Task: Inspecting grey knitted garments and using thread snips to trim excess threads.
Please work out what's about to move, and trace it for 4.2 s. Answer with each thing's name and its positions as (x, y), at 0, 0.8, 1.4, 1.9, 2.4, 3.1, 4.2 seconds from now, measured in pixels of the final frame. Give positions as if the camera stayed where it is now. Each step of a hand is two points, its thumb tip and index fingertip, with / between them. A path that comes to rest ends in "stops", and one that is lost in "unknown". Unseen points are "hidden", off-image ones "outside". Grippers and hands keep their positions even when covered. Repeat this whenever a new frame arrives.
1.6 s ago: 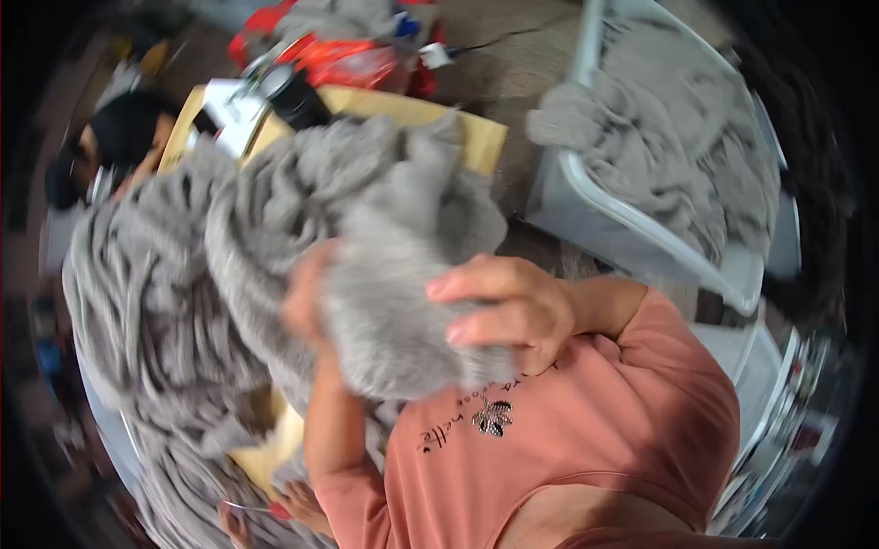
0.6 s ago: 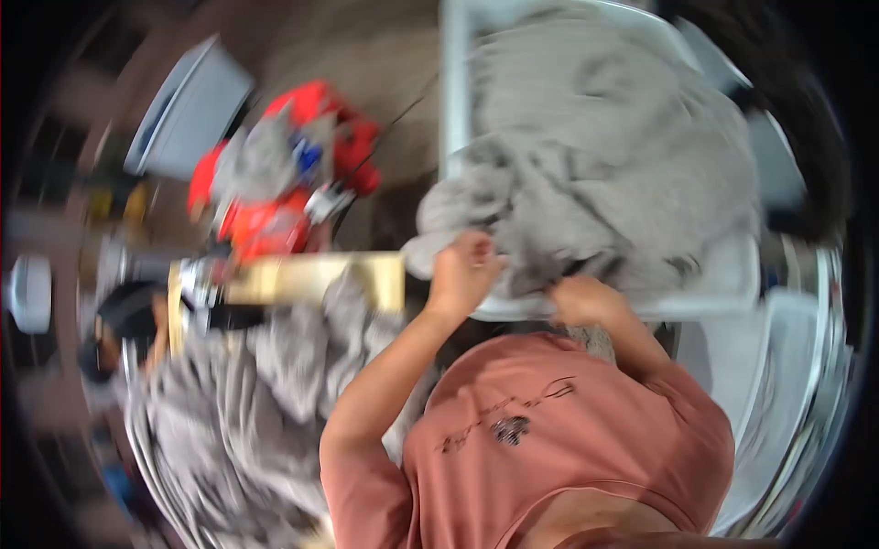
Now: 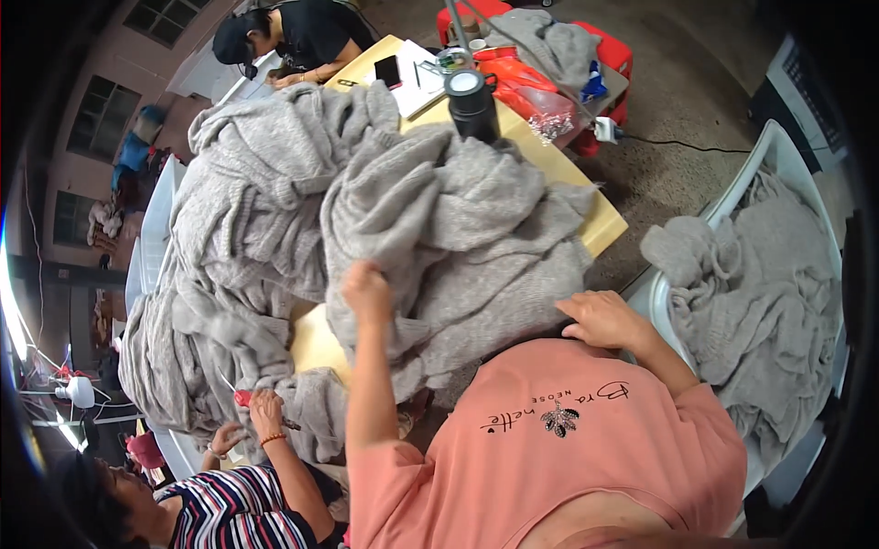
grey knitted cardigan: (439, 261) (413, 268) (421, 265) (428, 275) (408, 265) (409, 277) (400, 293)
left hand: (373, 272)/(377, 269) (380, 372)/(386, 365) (514, 293)/(517, 285) (415, 272)/(427, 249) (191, 261)/(198, 250) (418, 329)/(417, 328) (432, 322)/(424, 316)
right hand: (570, 334)/(568, 308) (520, 321)/(519, 319) (475, 280)/(463, 229) (503, 348)/(477, 340) (634, 289)/(650, 293) (474, 272)/(488, 257) (481, 293)/(477, 283)

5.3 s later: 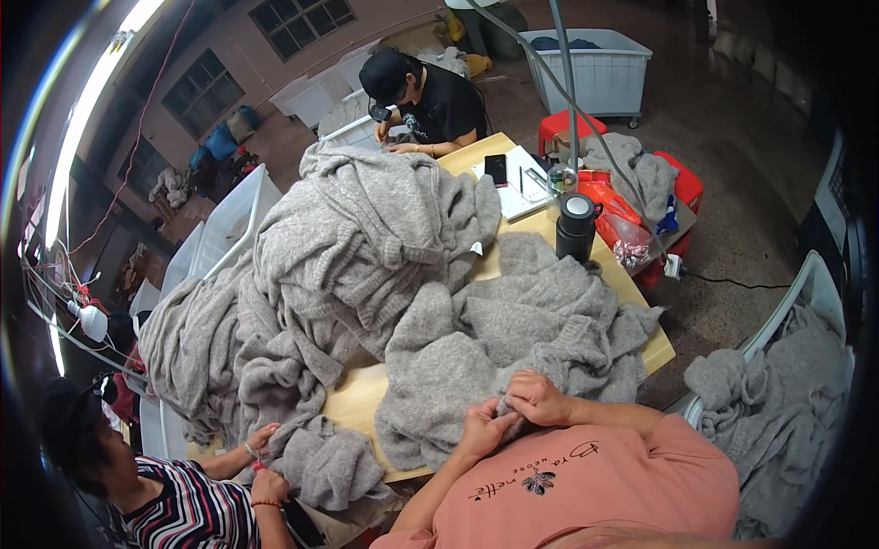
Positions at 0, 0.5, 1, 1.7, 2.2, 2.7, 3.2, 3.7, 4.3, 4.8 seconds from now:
grey knitted cardigan: (467, 373) (469, 368) (489, 372) (477, 389) (491, 370) (478, 376) (447, 387) (445, 389) (469, 378) (466, 375)
left hand: (515, 413)/(510, 416) (497, 414)/(498, 409) (392, 390)/(403, 373) (307, 424)/(319, 407) (439, 398)/(443, 384) (503, 399)/(508, 399) (510, 399)/(514, 394) (500, 403)/(502, 393) (491, 383)/(493, 381) (495, 399)/(498, 395)
right hand: (509, 404)/(519, 403) (515, 408)/(513, 398) (576, 360)/(575, 344) (563, 342)/(564, 321) (573, 373)/(566, 369) (527, 409)/(522, 406) (533, 403)/(518, 398) (525, 395)/(520, 392) (559, 360)/(550, 348) (513, 392)/(509, 388)

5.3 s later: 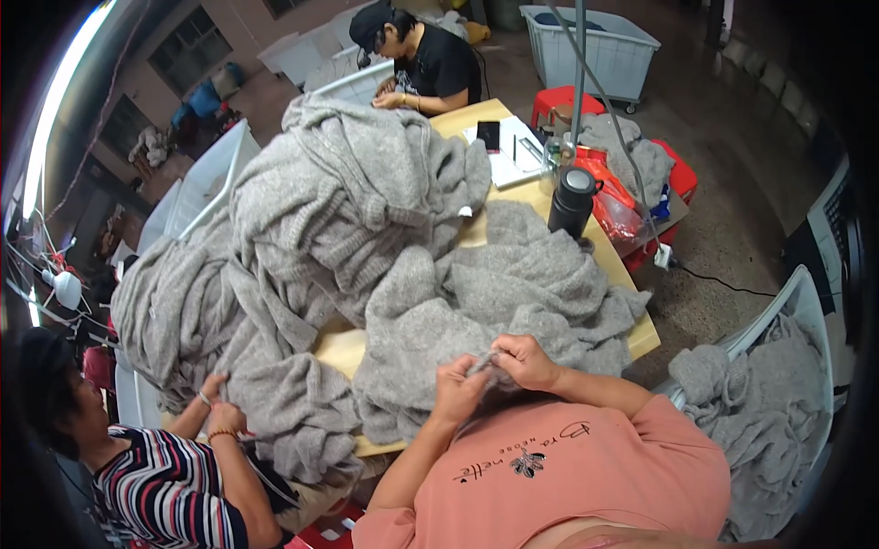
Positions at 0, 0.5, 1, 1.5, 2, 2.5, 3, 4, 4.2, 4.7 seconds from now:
grey knitted cardigan: (442, 343) (453, 325) (450, 327) (452, 326) (452, 326) (455, 329) (453, 340) (463, 348) (463, 336) (426, 349)
left hand: (491, 369)/(488, 373) (511, 340)/(508, 340) (509, 347)/(503, 353) (504, 344)/(502, 348) (497, 338)/(498, 338) (506, 344)/(506, 343) (435, 328)/(438, 325) (473, 352)/(477, 354) (487, 354)/(489, 361) (491, 362)/(492, 355)
right hand: (493, 360)/(493, 360) (518, 326)/(519, 328) (508, 334)/(508, 339) (517, 332)/(516, 335) (510, 338)/(509, 341) (516, 336)/(514, 337) (528, 345)/(529, 329) (528, 384)/(512, 382) (515, 373)/(503, 366) (513, 361)/(499, 354)

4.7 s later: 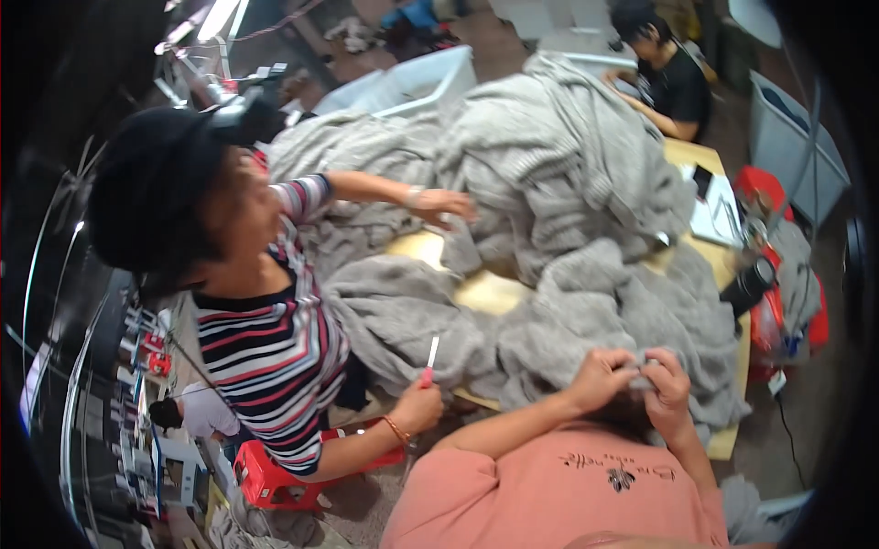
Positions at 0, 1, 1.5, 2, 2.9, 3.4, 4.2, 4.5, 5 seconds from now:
grey knitted cardigan: (591, 329) (583, 330) (586, 332) (583, 322) (580, 346) (580, 344) (592, 329) (606, 332) (588, 338)
left hand: (633, 374)/(637, 368) (626, 374)/(630, 369) (632, 373)/(626, 375) (613, 356)/(613, 357) (396, 291)/(407, 299) (406, 291)/(413, 300) (603, 368)/(613, 353) (615, 380)/(613, 375) (624, 389)/(623, 361)
right hand: (650, 384)/(647, 370) (639, 389)/(631, 380) (642, 391)/(638, 382) (630, 365)/(632, 361) (610, 364)/(621, 365) (609, 363)/(620, 365) (692, 397)/(696, 385) (700, 373)/(706, 346) (655, 390)/(647, 381)

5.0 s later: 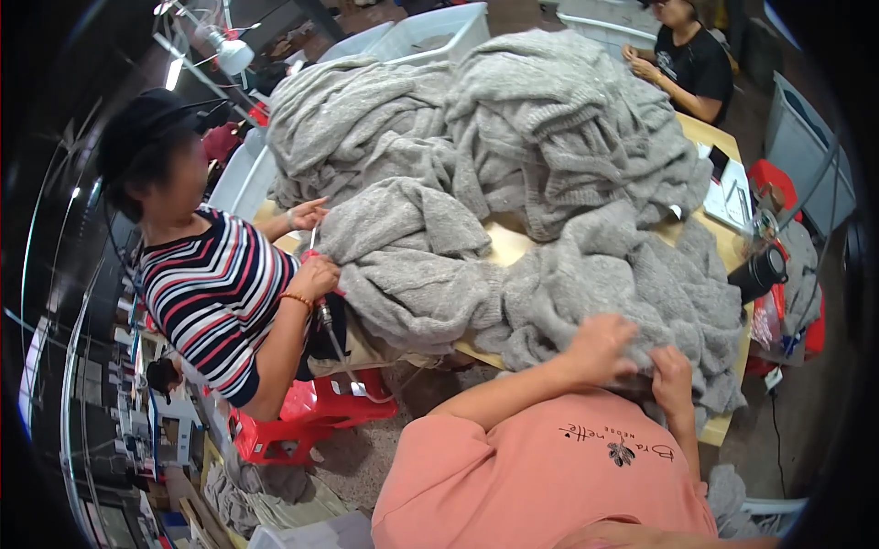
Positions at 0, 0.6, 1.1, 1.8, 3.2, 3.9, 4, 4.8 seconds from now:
left hand: (630, 362)/(631, 333) (635, 369)/(637, 365) (636, 359)/(641, 354) (617, 307)/(623, 306) (594, 298)/(596, 301) (649, 354)/(647, 353) (649, 359)/(646, 358) (639, 353)/(645, 355)

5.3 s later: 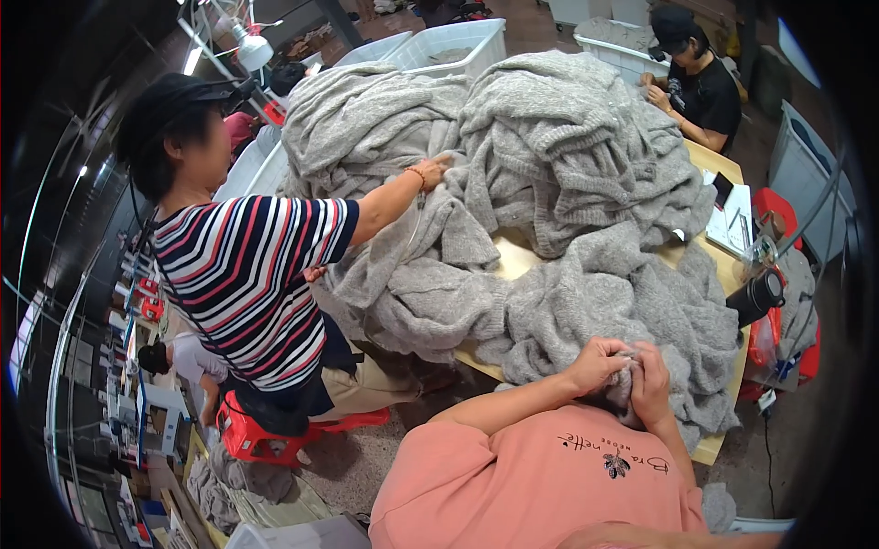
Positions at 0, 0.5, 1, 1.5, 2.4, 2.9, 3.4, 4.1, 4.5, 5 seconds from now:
grey knitted cardigan: (593, 316) (617, 327) (610, 321) (590, 308) (590, 307) (585, 313) (588, 314) (633, 331) (629, 328) (590, 322)
left hand: (626, 362)/(632, 360) (598, 359)/(604, 355) (594, 358)/(597, 357) (613, 362)/(612, 361) (621, 353)/(625, 348) (617, 362)/(623, 354) (621, 373)/(632, 371) (580, 341)/(596, 331) (625, 373)/(621, 374) (623, 382)/(623, 375)
right hand: (642, 363)/(641, 357) (608, 369)/(612, 369) (601, 371)/(602, 368) (616, 371)/(618, 374) (636, 362)/(633, 360) (636, 370)/(633, 364) (643, 381)/(642, 375) (652, 389)/(658, 379) (632, 384)/(637, 368) (639, 386)/(637, 381)

